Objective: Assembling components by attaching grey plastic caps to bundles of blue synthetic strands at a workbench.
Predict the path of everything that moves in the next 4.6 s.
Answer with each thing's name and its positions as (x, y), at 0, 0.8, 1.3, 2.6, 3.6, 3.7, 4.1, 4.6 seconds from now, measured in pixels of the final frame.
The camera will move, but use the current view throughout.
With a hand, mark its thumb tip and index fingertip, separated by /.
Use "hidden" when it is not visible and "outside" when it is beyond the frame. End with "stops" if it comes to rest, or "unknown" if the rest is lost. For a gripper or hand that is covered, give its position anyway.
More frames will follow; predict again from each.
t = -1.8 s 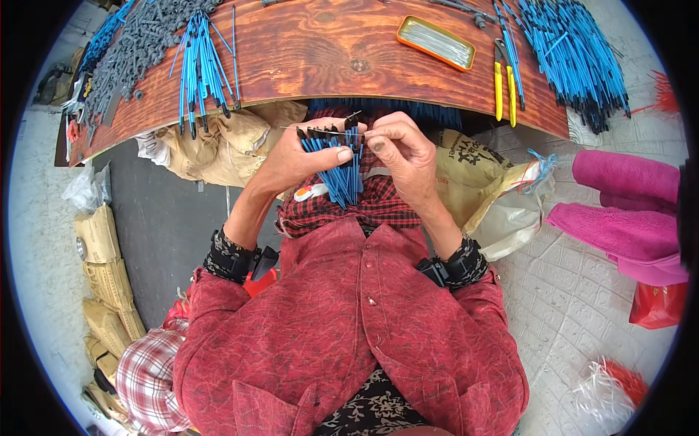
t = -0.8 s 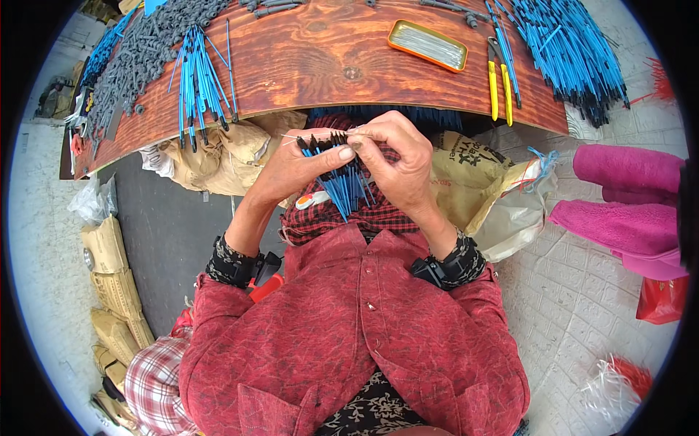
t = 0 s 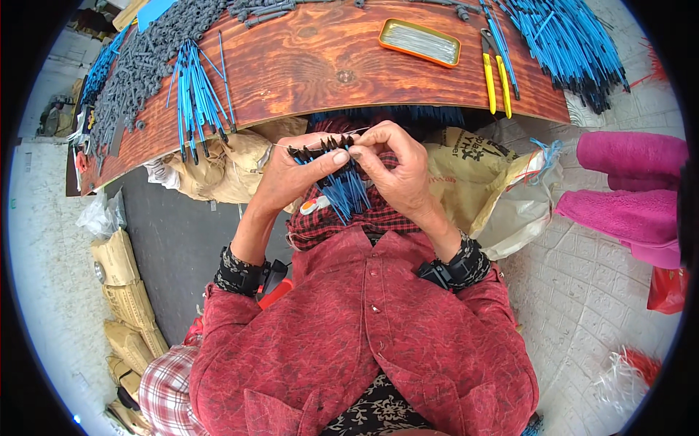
bundle of blue black-tipped ribs threaded on wire: hidden (334, 180) (335, 188) (332, 194) (332, 188) (332, 188) (327, 186) (332, 182)
right hand: (354, 150)/(363, 144) (344, 150)/(352, 147) (343, 158)/(329, 144) (307, 181)/(294, 170) (310, 161)/(303, 174) (308, 162)/(303, 175) (304, 165)/(302, 177) (309, 156)/(317, 174)

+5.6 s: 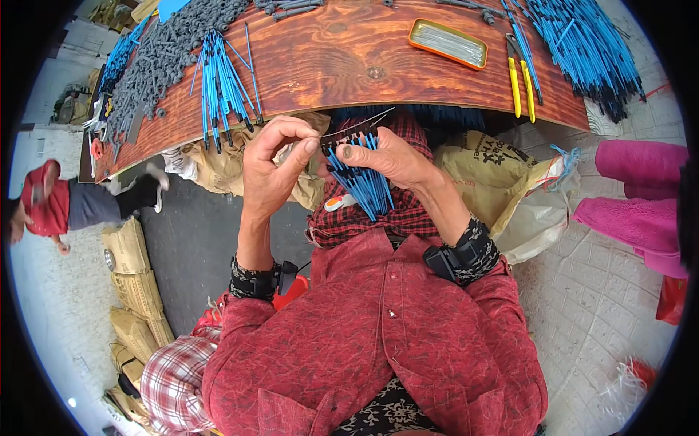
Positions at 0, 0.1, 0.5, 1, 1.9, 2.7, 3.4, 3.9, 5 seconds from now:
bundle of blue black-tipped ribs threaded on wire: (364, 178) (365, 177) (366, 177) (369, 172) (363, 186) (362, 185) (364, 170) (370, 166) (405, 175)
grey plastic cap with stem: hidden hidden hidden hidden hidden hidden hidden outside (397, 8)
left hand: (317, 145)/(314, 137) (317, 144)/(313, 138) (310, 135)/(308, 133) (322, 140)/(317, 128) (318, 127)/(319, 105) (359, 187)/(362, 173) (325, 142)/(351, 126) (348, 140)/(362, 123) (380, 9)/(378, 0)
right hand: (342, 147)/(337, 165) (340, 148)/(335, 162) (343, 144)/(337, 161) (346, 139)/(337, 157) (345, 170)/(333, 184) (344, 166)/(334, 179) (344, 138)/(335, 145) (355, 131)/(340, 141) (404, 142)/(378, 148)

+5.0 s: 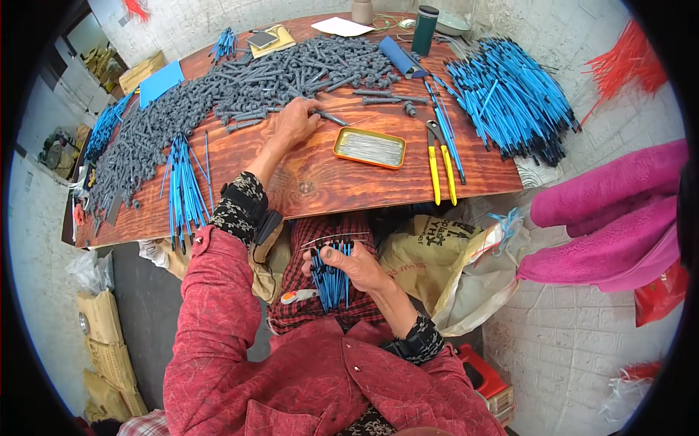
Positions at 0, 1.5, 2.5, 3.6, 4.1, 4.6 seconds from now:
bundle of blue black-tipped ribs threaded on wire: (331, 277) (303, 280) (309, 275) (345, 252) (348, 246) (342, 259)
grey plastic cap with stem: (328, 117) (261, 246) (257, 195) hidden hidden hidden
left hand: (317, 116)/(315, 107) (279, 245)/(289, 228) (271, 192)/(275, 182) (378, 83)/(379, 59) (360, 85)/(359, 75) (316, 107)/(316, 99)
right hand: (325, 250)/(308, 255) (297, 251)/(287, 255) (302, 247)/(292, 256) (337, 235)/(326, 245) (342, 227)/(331, 243) (340, 233)/(323, 249)

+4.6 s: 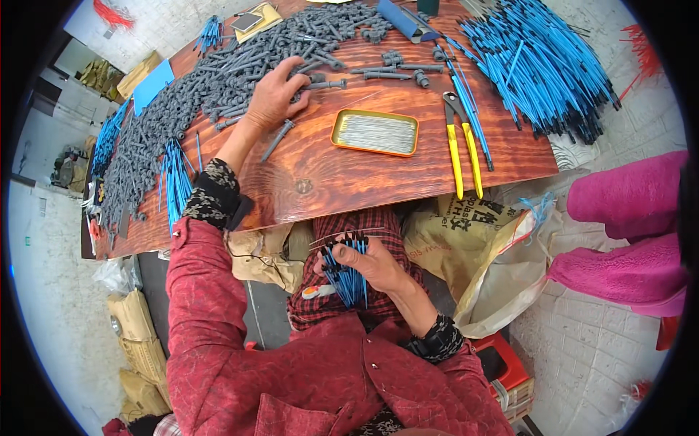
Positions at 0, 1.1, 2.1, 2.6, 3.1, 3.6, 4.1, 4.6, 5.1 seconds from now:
bundle of blue black-tipped ribs threaded on wire: (346, 272) (355, 270) (354, 280) (337, 292) (335, 291) (339, 295) (331, 289) (315, 290) (312, 289)
grey plastic cap with stem: hidden hidden (257, 156) (255, 129) (224, 200) (202, 148) stops
grey plastic cap with stem: hidden hidden hidden hidden hidden hidden (283, 208) (284, 259) (277, 245)
left hand: (307, 90)/(305, 81) (396, 58)/(397, 50) (265, 163)/(273, 156) (264, 142)/(270, 130) (226, 215)/(219, 196) (247, 154)/(234, 133) (278, 219)/(283, 203) (287, 271)/(294, 249) (265, 251)/(288, 221)
right hand: (340, 246)/(325, 260) (346, 249)/(332, 258) (345, 257)/(332, 268) (330, 270)/(317, 273) (332, 267)/(317, 273) (332, 275)/(319, 278) (324, 266)/(313, 277) (309, 264)/(301, 265) (306, 258)/(293, 258)

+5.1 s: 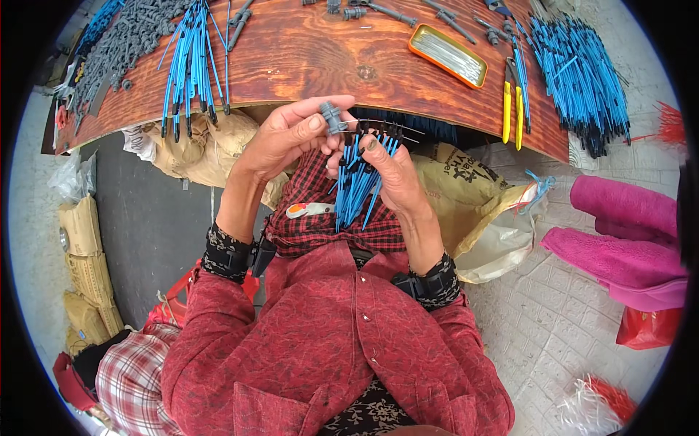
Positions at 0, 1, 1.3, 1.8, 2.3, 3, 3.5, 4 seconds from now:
grey plastic cap with stem: (332, 119) (330, 104) (336, 110) (338, 113) stops
left hand: (323, 118)/(349, 98) (326, 108)/(338, 84) (327, 113)/(342, 86) (328, 118)/(346, 87) (328, 121)/(344, 90) (328, 120)/(344, 95) (338, 143)/(349, 94) (338, 136)/(346, 91)
right hand: (370, 140)/(342, 140) (374, 137)/(347, 148) (373, 137)/(345, 144) (371, 137)/(342, 136) (372, 134)/(343, 136) (370, 137)/(340, 131) (365, 138)/(337, 137) (356, 142)/(339, 134)

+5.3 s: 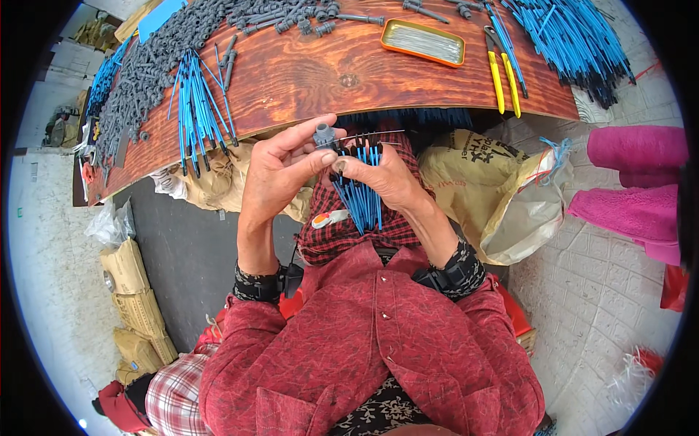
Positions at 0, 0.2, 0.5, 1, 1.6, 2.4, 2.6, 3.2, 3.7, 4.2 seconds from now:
bundle of blue black-tipped ribs threaded on wire: (359, 185) (358, 187) (357, 186) (355, 187) (353, 187) (349, 188) (349, 189) (338, 183) stops
grey plastic cap with stem: (325, 137) (326, 136) (323, 135) (321, 136) (316, 141) (312, 143) (312, 141) (305, 136) stops
left hand: (332, 155)/(329, 113) (330, 159)/(326, 112) (330, 151)/(324, 112) (327, 152)/(326, 118) (320, 159)/(322, 123) (318, 160)/(321, 123) (318, 161)/(322, 124) (311, 155)/(310, 117) stops
right hand: (340, 162)/(328, 144) (340, 157)/(331, 134) (334, 161)/(326, 143) (332, 162)/(324, 137) (330, 163)/(322, 159) (336, 163)/(337, 165) (337, 159)/(337, 164) (350, 155)/(335, 116) (351, 127)/(322, 122) (336, 131)/(313, 123)

